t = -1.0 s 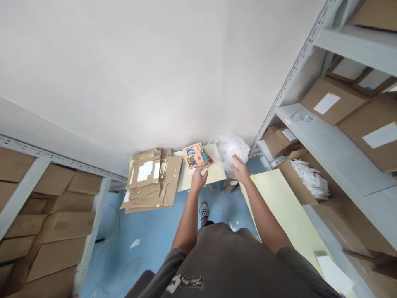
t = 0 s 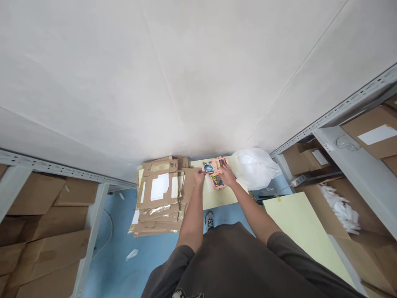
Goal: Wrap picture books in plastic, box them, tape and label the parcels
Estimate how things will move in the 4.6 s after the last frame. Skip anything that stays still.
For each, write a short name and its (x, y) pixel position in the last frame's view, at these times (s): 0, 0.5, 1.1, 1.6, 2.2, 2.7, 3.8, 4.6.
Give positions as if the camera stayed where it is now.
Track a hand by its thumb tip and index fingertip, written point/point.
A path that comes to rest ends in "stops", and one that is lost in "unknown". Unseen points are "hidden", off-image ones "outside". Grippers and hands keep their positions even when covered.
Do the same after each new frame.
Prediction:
small pink picture book with blue cover art: (212, 166) (244, 166) (344, 233) (382, 270) (385, 268) outside (381, 268) (306, 217)
left hand: (206, 169)/(205, 168) (236, 170)/(234, 168) (334, 229)/(332, 218) (364, 251)/(369, 243) (373, 258)/(371, 249) outside (367, 257)/(369, 251) (303, 216)/(302, 214)
right hand: (220, 174)/(218, 167) (257, 174)/(256, 167) (368, 263)/(366, 255) outside outside outside outside/(396, 278) (312, 225)/(306, 222)

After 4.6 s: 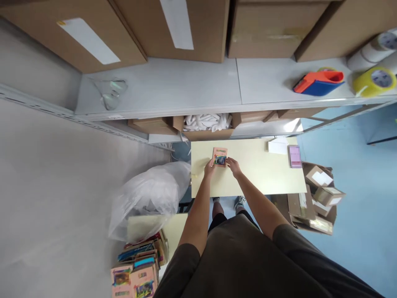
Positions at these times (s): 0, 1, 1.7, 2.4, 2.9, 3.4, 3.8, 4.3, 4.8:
small pink picture book with blue cover art: (220, 157) (201, 153) stops
orange and blue tape dispenser: (319, 83) (319, 83) (313, 81) (297, 139) (280, 172) (285, 174) stops
left hand: (217, 162)/(216, 158) (219, 146)/(215, 135) (271, 139)/(264, 123) (258, 148)/(251, 140) (248, 170)/(244, 163) (239, 173)/(233, 166) (175, 217)/(169, 210) (152, 219)/(150, 214) unknown
right hand: (226, 159)/(224, 158) (255, 151)/(255, 144) (314, 89)/(312, 76) (297, 147)/(303, 140) (279, 176)/(281, 172) (268, 162)/(266, 154) (208, 180)/(201, 169) (155, 208)/(146, 201) (155, 190)/(148, 186)

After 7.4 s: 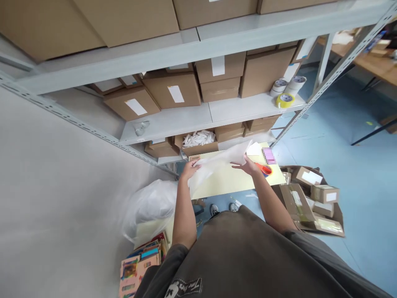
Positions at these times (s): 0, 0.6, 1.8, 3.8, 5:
small pink picture book with blue cover art: (194, 160) (194, 160) (194, 160) (190, 165) (204, 183)
translucent plastic wrapping sheet: (218, 159) (215, 167) (225, 175) (219, 177) (227, 176)
left hand: (202, 166)/(201, 163) (198, 173)/(197, 170) (217, 186)/(213, 179) (188, 167)/(188, 167) (200, 188)/(200, 187)

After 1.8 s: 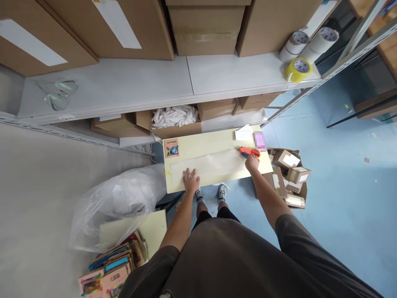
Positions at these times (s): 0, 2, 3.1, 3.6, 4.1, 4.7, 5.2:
small pink picture book with blue cover art: (172, 148) (164, 152) (184, 173) (183, 171) (191, 172) (190, 171) (192, 168)
left hand: (199, 177)/(194, 169) (161, 157)/(162, 155) (179, 179)/(179, 178) (187, 179)/(187, 175) (186, 179)/(186, 173) (190, 177)/(184, 173) (191, 176)/(190, 174)
right hand: (248, 160)/(246, 156) (168, 155)/(171, 148) unknown

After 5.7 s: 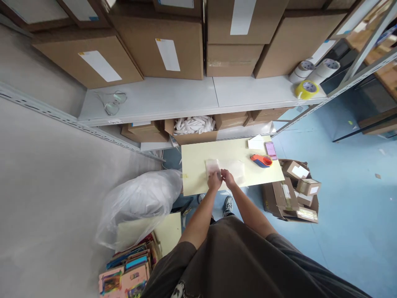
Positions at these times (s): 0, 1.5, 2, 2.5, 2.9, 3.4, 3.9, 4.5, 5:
small pink picture book with blue cover art: (213, 169) (224, 175) (206, 163) (188, 153) (187, 154) (193, 156) stops
translucent plastic wrapping sheet: (227, 170) (226, 176) (206, 163) (188, 155) (187, 155) (194, 158) stops
right hand: (224, 170)/(220, 171) (234, 173)/(233, 172) (213, 161)/(211, 162) (193, 150)/(192, 151) (202, 149)/(201, 147) (209, 160)/(204, 155) (161, 270)/(151, 256) outside outside

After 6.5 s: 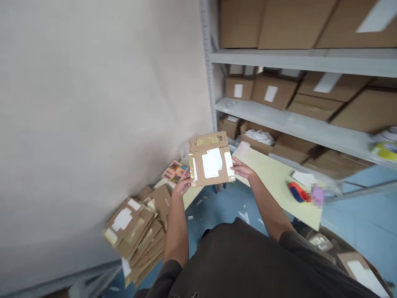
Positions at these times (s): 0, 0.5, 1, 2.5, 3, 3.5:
brown cardboard box with white labels: (212, 161) (259, 154) (254, 160) (266, 162) stops
left hand: (194, 180)/(192, 167) (243, 155)/(245, 148) (254, 164)/(251, 158) (257, 161)/(257, 155) (256, 158)/(257, 154) (258, 157)/(258, 156)
right hand: (232, 168)/(229, 158) (276, 166)/(276, 159) (258, 178)/(262, 170) unknown

